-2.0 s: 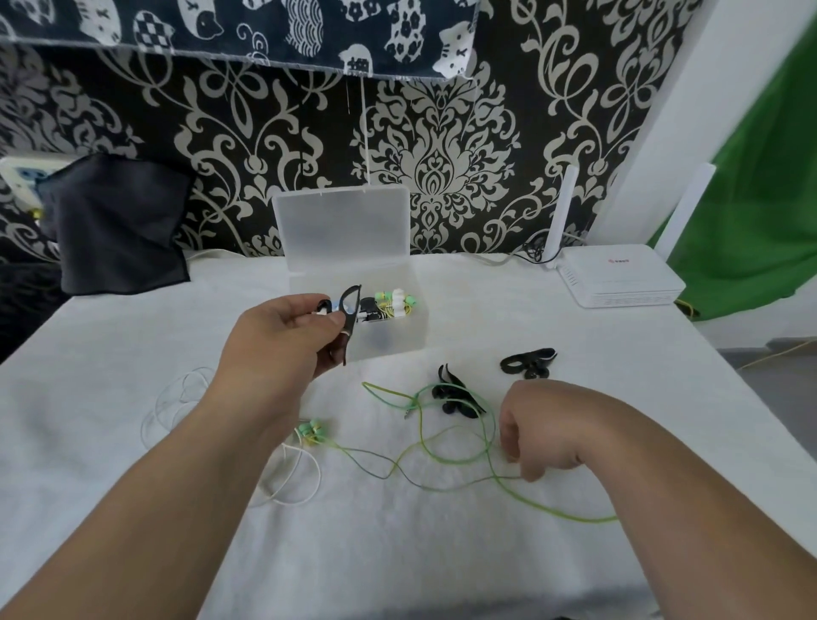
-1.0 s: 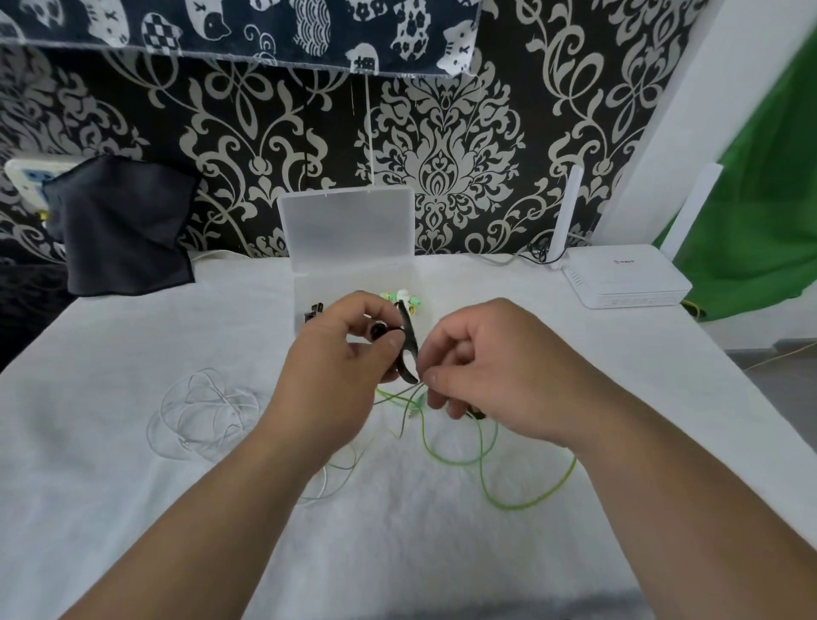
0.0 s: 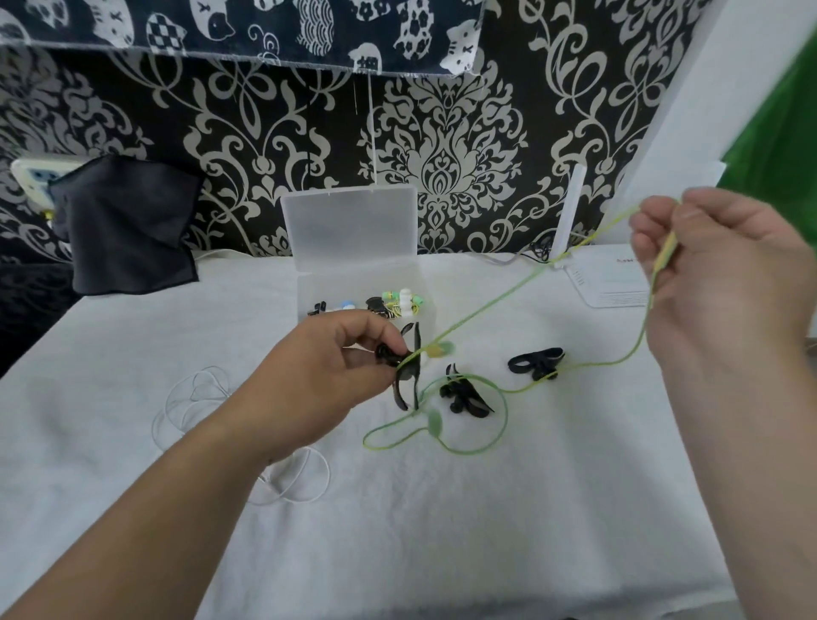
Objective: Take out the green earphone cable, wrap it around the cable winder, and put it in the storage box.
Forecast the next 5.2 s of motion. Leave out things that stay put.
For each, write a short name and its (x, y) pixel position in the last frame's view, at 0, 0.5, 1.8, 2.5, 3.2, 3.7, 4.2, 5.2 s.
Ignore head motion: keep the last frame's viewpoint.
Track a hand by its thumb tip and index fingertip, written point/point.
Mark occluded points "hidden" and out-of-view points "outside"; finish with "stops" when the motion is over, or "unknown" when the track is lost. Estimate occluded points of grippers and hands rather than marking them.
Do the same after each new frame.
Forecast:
black cable winder: (403, 363) (386, 365) (402, 370) (362, 321) (402, 375) (355, 319) (387, 370) (396, 381)
green earphone cable: (492, 371) (495, 376) (451, 413) (394, 415) (456, 416) (385, 415) (422, 398) (421, 393)
left hand: (397, 369)/(405, 359) (373, 371)/(391, 360) (382, 378)/(407, 364) (352, 341)/(350, 310) (387, 383)/(394, 368) (349, 338)/(343, 312) (373, 378)/(386, 363) (390, 388)/(398, 367)
right hand: (670, 212)/(684, 195) (712, 242)/(729, 220) (441, 318)/(441, 336) (378, 363)/(373, 400) (432, 287)/(431, 320) (372, 379)/(369, 422) (418, 305)/(417, 341) (419, 296)/(415, 329)

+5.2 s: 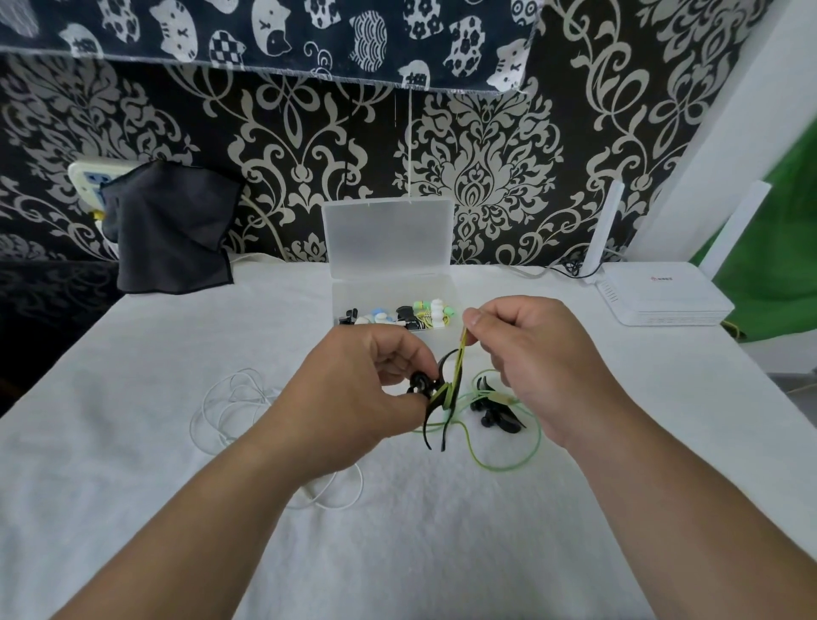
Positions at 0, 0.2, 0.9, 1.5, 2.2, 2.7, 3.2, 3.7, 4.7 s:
black cable winder: (439, 394) (439, 397) (428, 355) (396, 339) (444, 376) (397, 338) (418, 363) (438, 390) (411, 332)
green earphone cable: (462, 407) (462, 407) (446, 402) (412, 369) (463, 396) (406, 362) (435, 388) (457, 391) (417, 366)
left hand: (432, 399)/(444, 380) (427, 402)/(442, 383) (414, 375)/(427, 347) (381, 351)/(389, 327) (431, 386)/(443, 368) (386, 350)/(394, 328) (404, 374)/(420, 358) (425, 392)/(444, 375) (397, 355)/(406, 327)
right hand: (462, 309)/(458, 342) (461, 305)/(459, 340) (444, 362)/(443, 397) (419, 391)/(417, 422) (471, 317)/(468, 350) (405, 413)/(394, 438) (427, 375)/(474, 400) (455, 358)/(452, 339) (428, 373)/(430, 407)

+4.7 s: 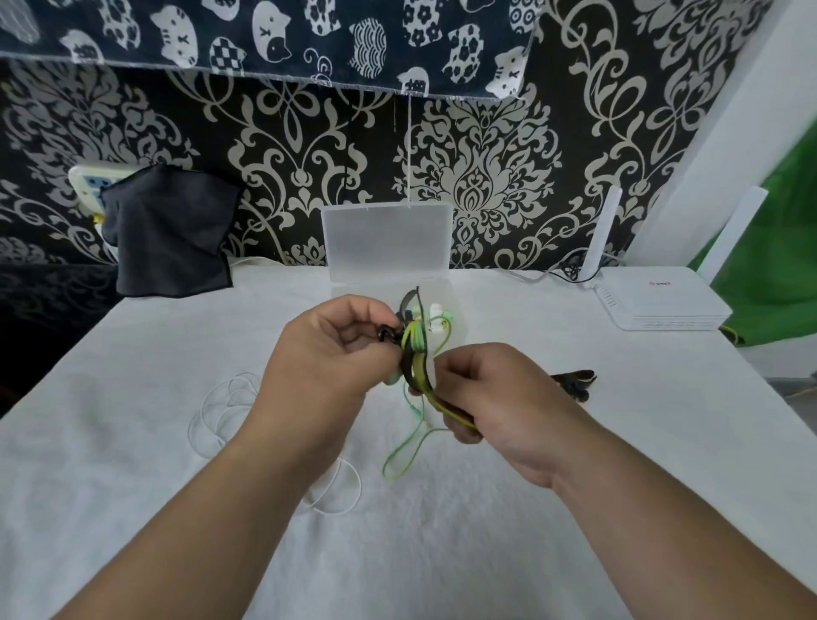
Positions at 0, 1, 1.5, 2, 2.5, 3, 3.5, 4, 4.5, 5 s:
black cable winder: (410, 337) (316, 302) (288, 302) (384, 320) (404, 342) (429, 383) (445, 385) (405, 333) (419, 366) (444, 379)
green earphone cable: (416, 371) (380, 336) (380, 327) (393, 337) (409, 349) (430, 397) (450, 386) (410, 337) (422, 367) (449, 383)
left hand: (396, 360)/(405, 332) (316, 314)/(309, 310) (287, 312)/(278, 301) (375, 346)/(377, 318) (392, 356)/(405, 335) (433, 389)/(447, 370) (435, 396)/(451, 371) (388, 352)/(394, 327) (411, 381)/(426, 363) (435, 394)/(445, 371)
right hand: (426, 378)/(429, 412) (465, 374)/(448, 380) (615, 323)/(604, 314) (412, 400)/(398, 397) (430, 370)/(425, 401) (430, 361)/(440, 393) (469, 319)/(473, 346) (422, 375)/(412, 418) (432, 355)/(433, 391) (458, 333)/(459, 365)

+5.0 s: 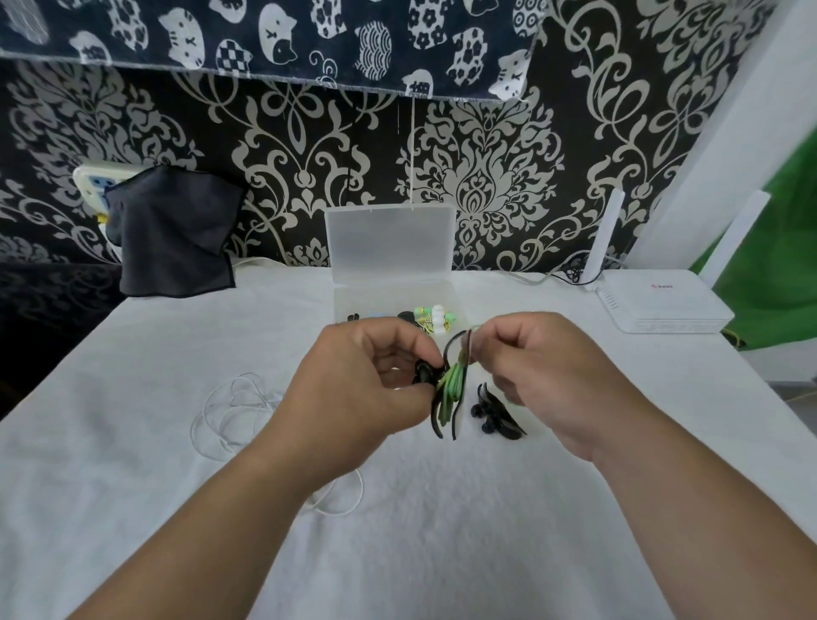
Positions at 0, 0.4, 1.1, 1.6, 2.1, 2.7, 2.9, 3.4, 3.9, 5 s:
black cable winder: (447, 381) (399, 334) (450, 389) (414, 338) (402, 345) (446, 390) (437, 359) (374, 318) (417, 365) (401, 339)
green earphone cable: (452, 385) (404, 340) (455, 391) (418, 342) (411, 352) (452, 394) (440, 362) (383, 327) (426, 370) (406, 344)
left hand: (438, 396)/(449, 373) (386, 353)/(390, 326) (430, 397)/(448, 381) (407, 361)/(407, 333) (399, 362)/(406, 342) (427, 400)/(444, 387) (422, 380)/(432, 354) (373, 337)/(361, 319) (406, 381)/(422, 363) (388, 356)/(395, 335)
right hand: (461, 335)/(462, 367) (422, 395)/(418, 432) (475, 321)/(474, 346) (425, 384)/(420, 428) (438, 364)/(435, 403) (469, 325)/(474, 345) (453, 347)/(454, 389) (421, 397)/(415, 420) (435, 357)/(462, 385) (427, 393)/(422, 424)

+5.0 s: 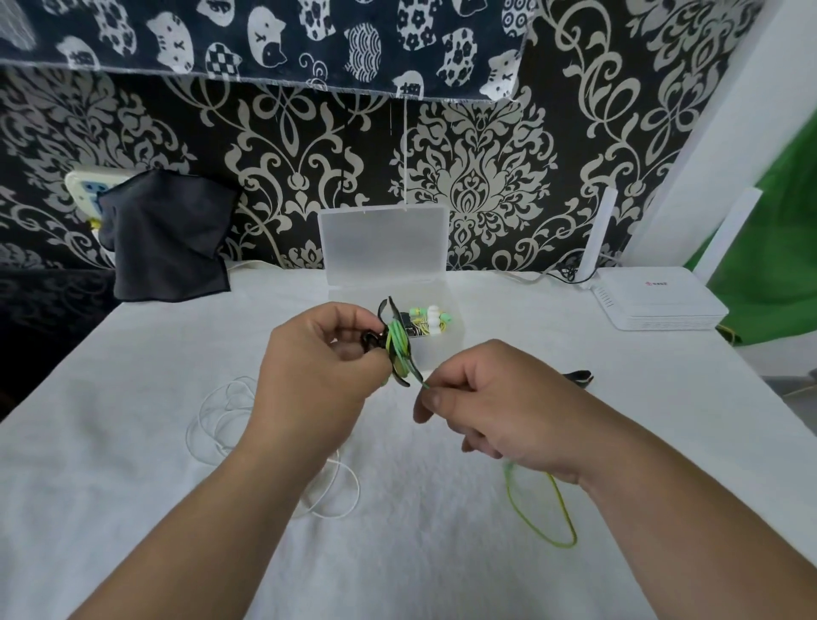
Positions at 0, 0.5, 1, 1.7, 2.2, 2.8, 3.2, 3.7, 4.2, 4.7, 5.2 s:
black cable winder: (394, 340) (399, 348) (439, 392) (404, 352) (420, 384) (439, 384) (414, 346) (409, 365) (424, 364) (438, 377) (434, 395)
green earphone cable: (400, 345) (404, 352) (448, 397) (409, 354) (428, 388) (444, 387) (419, 346) (417, 379) (432, 369) (441, 390) (420, 397)
left hand: (382, 357)/(388, 336) (392, 359)/(395, 338) (425, 402)/(446, 391) (392, 365)/(398, 341) (412, 391)/(431, 380) (429, 402)/(440, 372) (405, 368)/(409, 337) (396, 384)/(425, 370) (434, 387)/(432, 342) (433, 410)/(445, 376) (448, 410)/(437, 354)
right hand: (421, 394)/(416, 425) (421, 392)/(421, 434) (463, 331)/(460, 356) (423, 399)/(423, 434) (455, 343)/(457, 371) (461, 320)/(461, 359) (430, 370)/(431, 419) (430, 371)/(428, 399) (448, 341)/(449, 374) (467, 330)/(484, 371) (445, 344)/(468, 389)

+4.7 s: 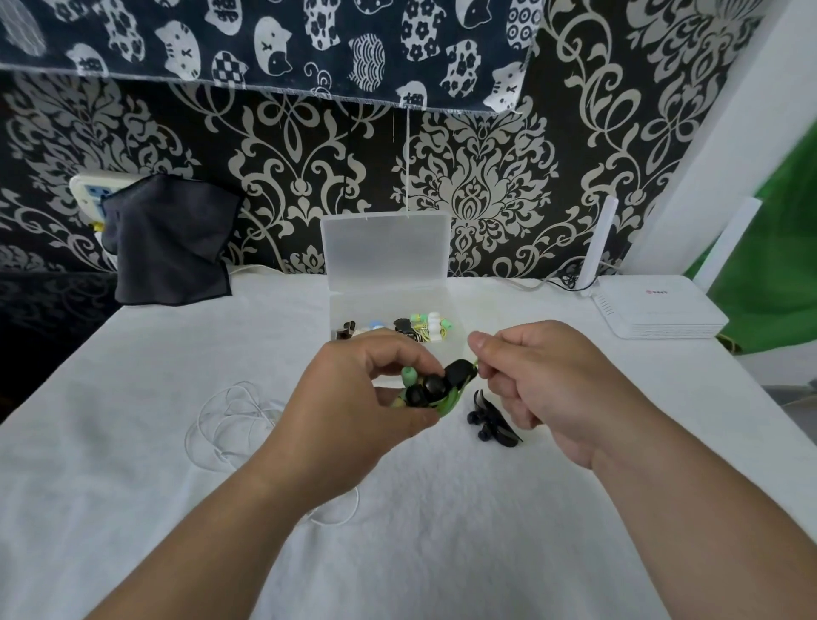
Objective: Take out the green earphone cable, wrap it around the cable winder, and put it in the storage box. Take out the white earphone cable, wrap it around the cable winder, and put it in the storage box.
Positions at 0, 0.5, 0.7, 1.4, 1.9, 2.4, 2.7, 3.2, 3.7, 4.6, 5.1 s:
black cable winder: (439, 385) (435, 403) (413, 391) (409, 351) (415, 348) (416, 355) (419, 358) (411, 386) (402, 353) (342, 329) (347, 324)
green earphone cable: (442, 398) (421, 404) (402, 388) (394, 361) (406, 354) (408, 363) (414, 367) (409, 391) (399, 364) (342, 326) (352, 325)
left hand: (434, 417)/(446, 383) (449, 418)/(439, 362) (420, 405)/(430, 375) (413, 367)/(405, 341) (395, 338)/(397, 352) (400, 356)/(388, 340) (402, 362)/(391, 331) (391, 385)/(397, 363) (363, 359)/(367, 364) (241, 346)/(244, 331) (229, 342)/(231, 326)
right hand: (468, 337)/(485, 378) (446, 352)/(469, 396) (430, 383)/(430, 402) (419, 356)/(423, 364) (424, 350)/(429, 354) (419, 373)/(438, 355) (433, 372)/(430, 353) (426, 385)/(432, 377) (389, 369)/(400, 348) (352, 361)/(344, 356) (344, 368)/(357, 333)

